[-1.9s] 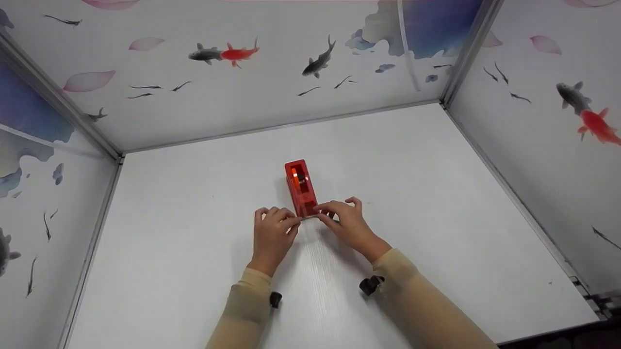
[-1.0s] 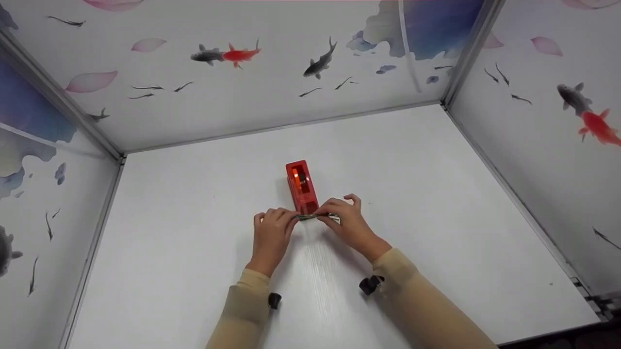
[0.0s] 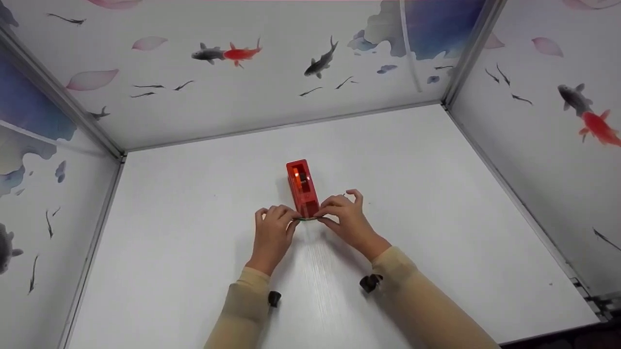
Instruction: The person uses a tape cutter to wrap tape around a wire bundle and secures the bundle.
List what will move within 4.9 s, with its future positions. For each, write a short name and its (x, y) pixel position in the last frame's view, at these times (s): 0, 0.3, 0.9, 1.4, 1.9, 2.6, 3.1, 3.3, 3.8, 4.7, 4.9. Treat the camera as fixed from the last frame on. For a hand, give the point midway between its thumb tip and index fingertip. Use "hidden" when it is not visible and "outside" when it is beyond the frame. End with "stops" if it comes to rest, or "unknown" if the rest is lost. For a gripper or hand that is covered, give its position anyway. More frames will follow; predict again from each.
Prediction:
left hand: (305, 219) (305, 219) (303, 218) (302, 219) (303, 218) (304, 219) (305, 221) (307, 222) (309, 224) (311, 200) (310, 199)

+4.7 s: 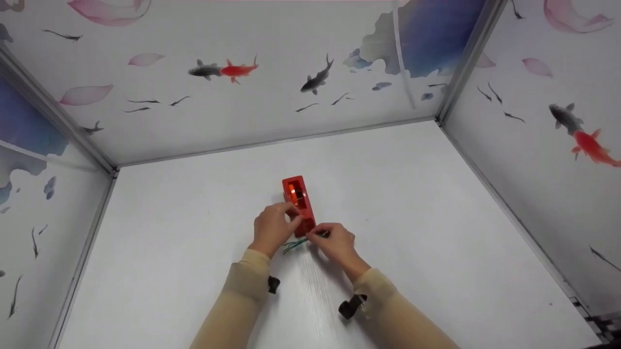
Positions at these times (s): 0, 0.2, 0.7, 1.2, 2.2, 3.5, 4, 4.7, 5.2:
left hand: (307, 217) (306, 216) (306, 216) (307, 218) (307, 241) stops

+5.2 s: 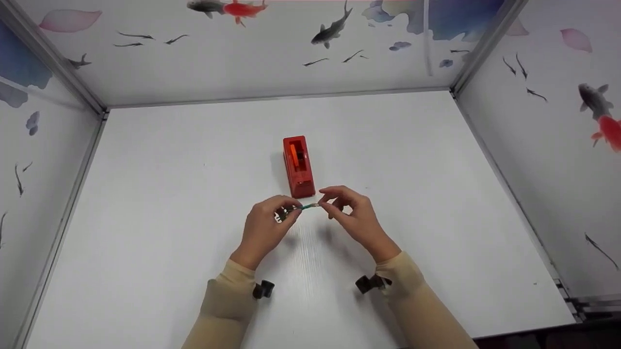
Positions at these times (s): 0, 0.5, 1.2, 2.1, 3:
right hand: (325, 200) (324, 208) (315, 213) stops

